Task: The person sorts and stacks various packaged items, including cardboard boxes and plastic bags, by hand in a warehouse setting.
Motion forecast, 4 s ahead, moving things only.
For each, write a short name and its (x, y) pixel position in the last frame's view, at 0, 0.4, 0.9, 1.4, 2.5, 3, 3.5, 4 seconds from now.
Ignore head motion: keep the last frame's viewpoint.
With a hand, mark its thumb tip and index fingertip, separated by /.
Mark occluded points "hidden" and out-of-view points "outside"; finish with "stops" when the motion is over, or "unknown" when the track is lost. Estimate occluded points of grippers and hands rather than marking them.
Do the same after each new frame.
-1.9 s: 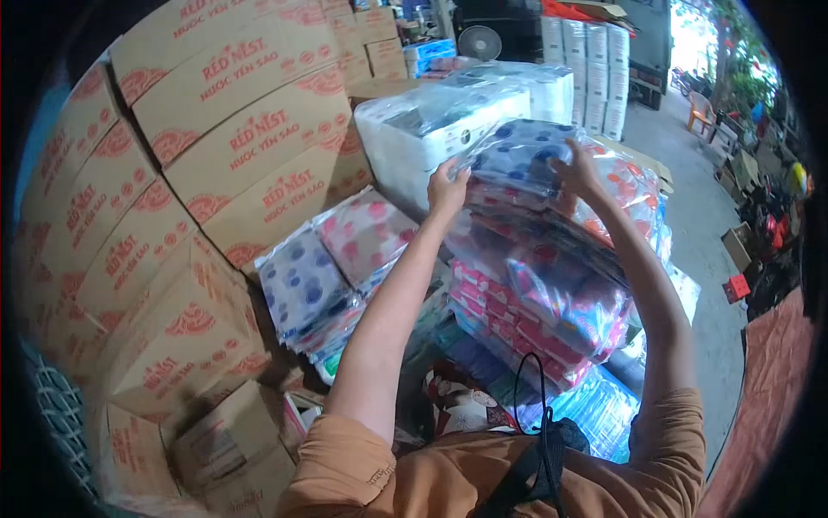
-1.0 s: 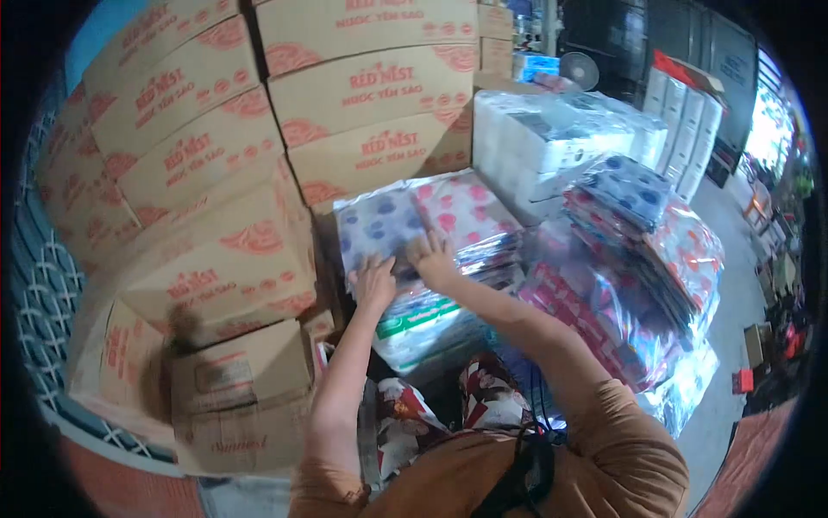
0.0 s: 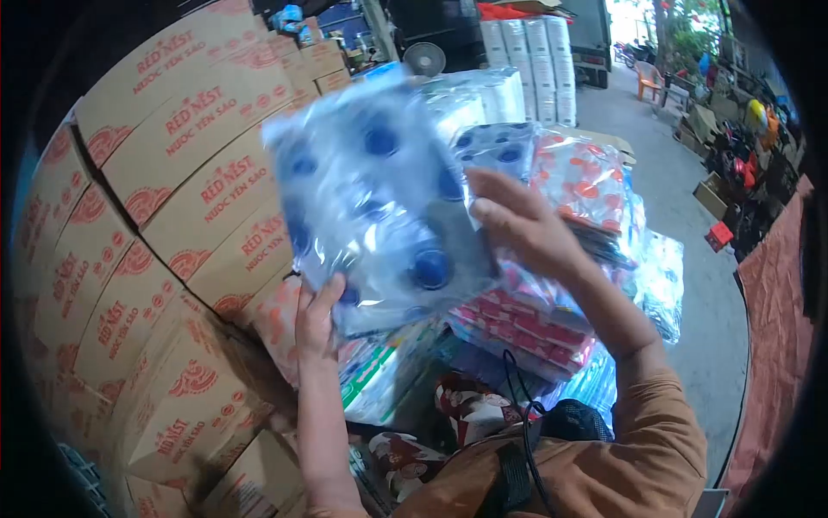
navy polka-dot plastic packet: (378, 205) (587, 114) (573, 167) stops
pink polka-dot plastic packet: (349, 262) (349, 262) (349, 262) (349, 262) (349, 262) (342, 267) (355, 287) (371, 242)
left hand: (339, 277)/(328, 248) (523, 150)/(497, 126) (417, 453)/(413, 449) (416, 461)/(415, 456) (413, 472)/(409, 461) (411, 452)/(410, 447) (343, 335)/(359, 335) (346, 275)/(343, 253)
right hand: (480, 205)/(468, 175) (630, 154)/(641, 129) (606, 168)/(614, 159) (627, 150)/(631, 133) (373, 337)/(362, 323) (365, 297)/(350, 291) (384, 343)/(370, 338) (463, 235)/(456, 177)

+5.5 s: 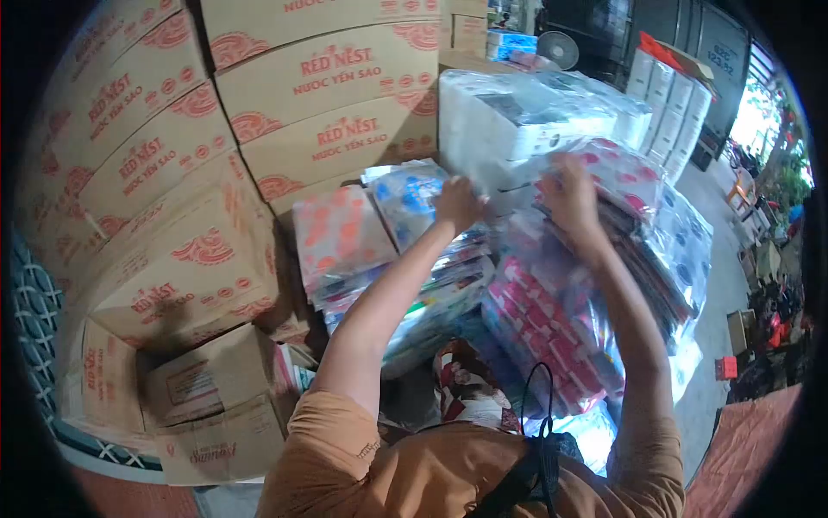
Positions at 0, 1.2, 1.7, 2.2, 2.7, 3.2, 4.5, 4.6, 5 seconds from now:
bright blue polka-dot plastic packet: (414, 201) (427, 215) (551, 183) (728, 207) (689, 235) (676, 230) (685, 235) stops
orange polka-dot plastic packet: (342, 234) (342, 234) (342, 234) (342, 234) (342, 234) (342, 234) (330, 231) (332, 236) (358, 250)
left hand: (484, 199)/(471, 178) (415, 207)/(408, 181) (547, 154)/(542, 128) (724, 175)/(725, 149) (669, 187)/(657, 169) (646, 212)/(635, 184) (358, 286)/(352, 259) (360, 278)/(347, 258) (321, 283)/(309, 253)

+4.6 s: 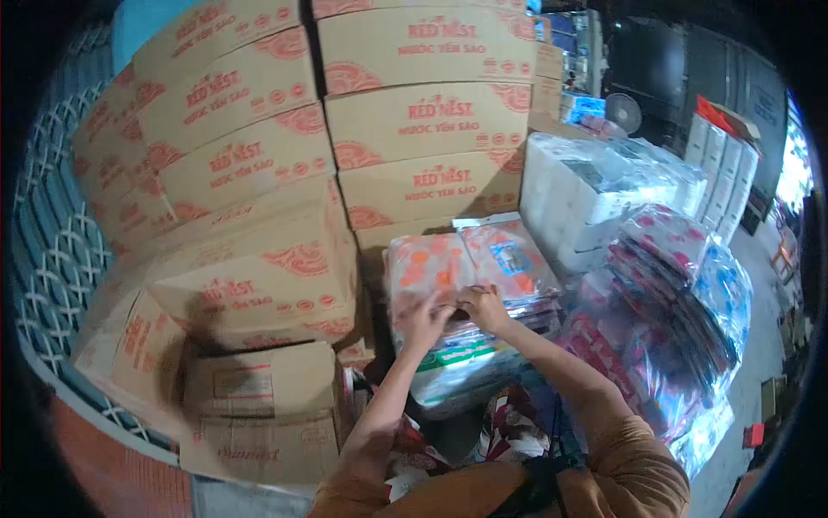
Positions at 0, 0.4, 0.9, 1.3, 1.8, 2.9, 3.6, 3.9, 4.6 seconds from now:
orange polka-dot plastic packet: (428, 272) (471, 284) (672, 230) (677, 219) (666, 230) stops
orange polka-dot packet with blue label: (507, 259) (507, 259) (507, 259) (507, 259) (507, 259) (508, 262) (545, 248) (706, 221) (732, 295)
left hand: (448, 314)/(438, 294) (425, 310)/(413, 282) (636, 220)/(634, 159) (636, 218)/(619, 196) (622, 245)/(607, 221) (469, 322)/(460, 289) (526, 265)/(512, 225) (680, 209)/(664, 167) (694, 306)/(702, 272)
right hand: (466, 307)/(459, 300) (509, 302)/(508, 303) (693, 244)/(686, 230) (698, 231)/(697, 232) (692, 237)/(699, 232) (501, 299)/(499, 291) (576, 284)/(585, 259) (736, 271)/(745, 247) (745, 304)/(746, 301)

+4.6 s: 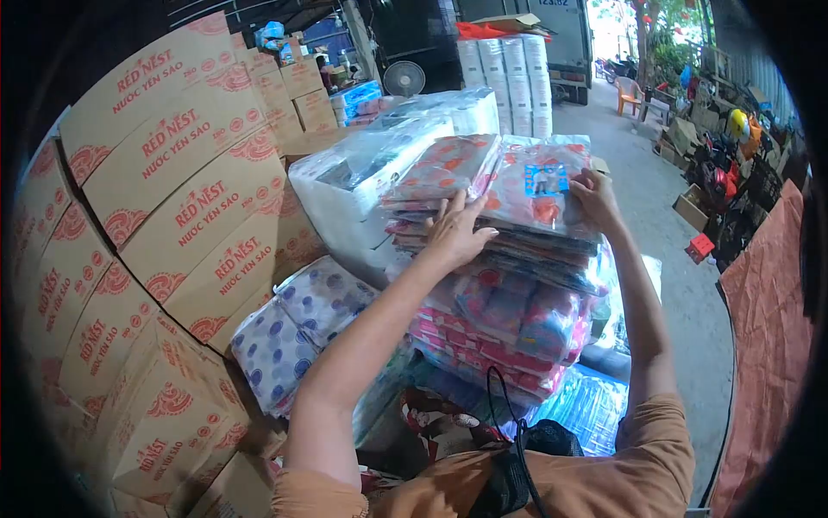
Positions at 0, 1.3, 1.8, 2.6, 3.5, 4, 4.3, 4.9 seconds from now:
orange polka-dot packet with blue label: (543, 189) (519, 189) (519, 189) (519, 189) hidden hidden hidden hidden
navy polka-dot plastic packet: (274, 352) (261, 350) (263, 352) (271, 363) (478, 125) (535, 174) stops
left hand: (493, 235)/(484, 196) (299, 375)/(271, 358) (279, 379)/(260, 371) (266, 402)/(261, 401) (381, 280)/(367, 255) (424, 303)/(413, 286) (415, 317)/(401, 298) (316, 350)/(307, 345)
right hand: (572, 183)/(574, 179) (306, 358)/(285, 346) (309, 362)/(302, 359) (309, 360)/(312, 351) (553, 159)/(557, 135) (578, 179)/(581, 171) (560, 181)/(573, 152) (342, 332)/(329, 323)

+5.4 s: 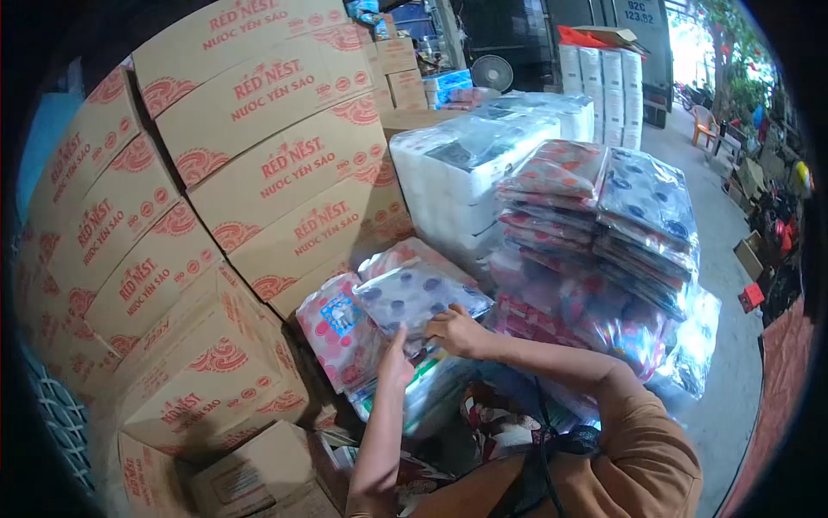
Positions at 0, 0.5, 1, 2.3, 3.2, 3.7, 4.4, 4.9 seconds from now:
navy polka-dot plastic packet: (420, 298) (436, 251) (564, 86) (552, 159) stops
pink polka-dot packet with blue label: (339, 328) (339, 328) (339, 328) (339, 328) (346, 324) (416, 273) (642, 193) (641, 194)
left hand: (399, 324)/(403, 323) (418, 303)/(410, 262) (492, 106)/(484, 104) (361, 311)/(354, 303) (324, 342)/(311, 339) (397, 269)/(382, 226) (607, 198)/(603, 175) (569, 166)/(567, 134)
right hand: (437, 342)/(430, 333) (534, 265)/(535, 227) (623, 120)/(629, 98) (413, 307)/(399, 287) (379, 335)/(375, 330) (488, 338)/(465, 286) (680, 202)/(679, 191) (705, 191)/(711, 172)

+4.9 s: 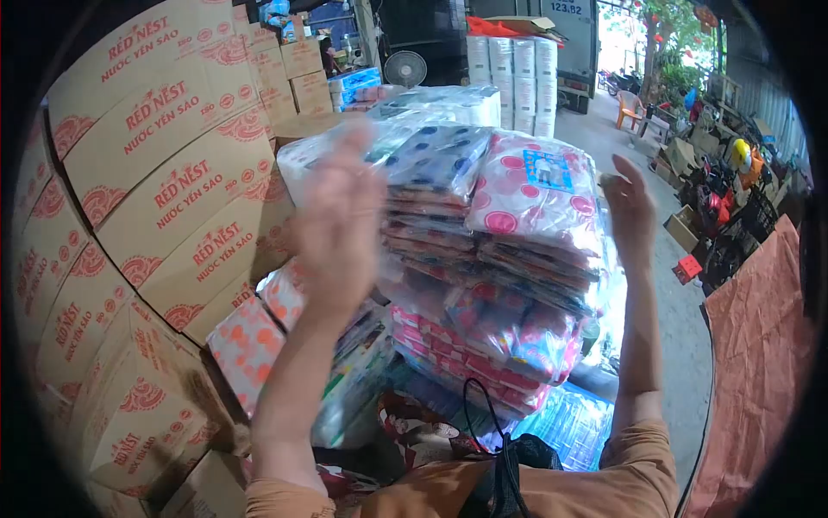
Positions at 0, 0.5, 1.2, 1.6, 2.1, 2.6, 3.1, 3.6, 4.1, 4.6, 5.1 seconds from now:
orange polka-dot plastic packet: (285, 293) (285, 293) (297, 307) (301, 313) (294, 337) (322, 210) (410, 62) (415, 152) stops
bright blue polka-dot plastic packet: hidden hidden hidden hidden hidden hidden (365, 155) (270, 248) (276, 288) (520, 105) (539, 175)

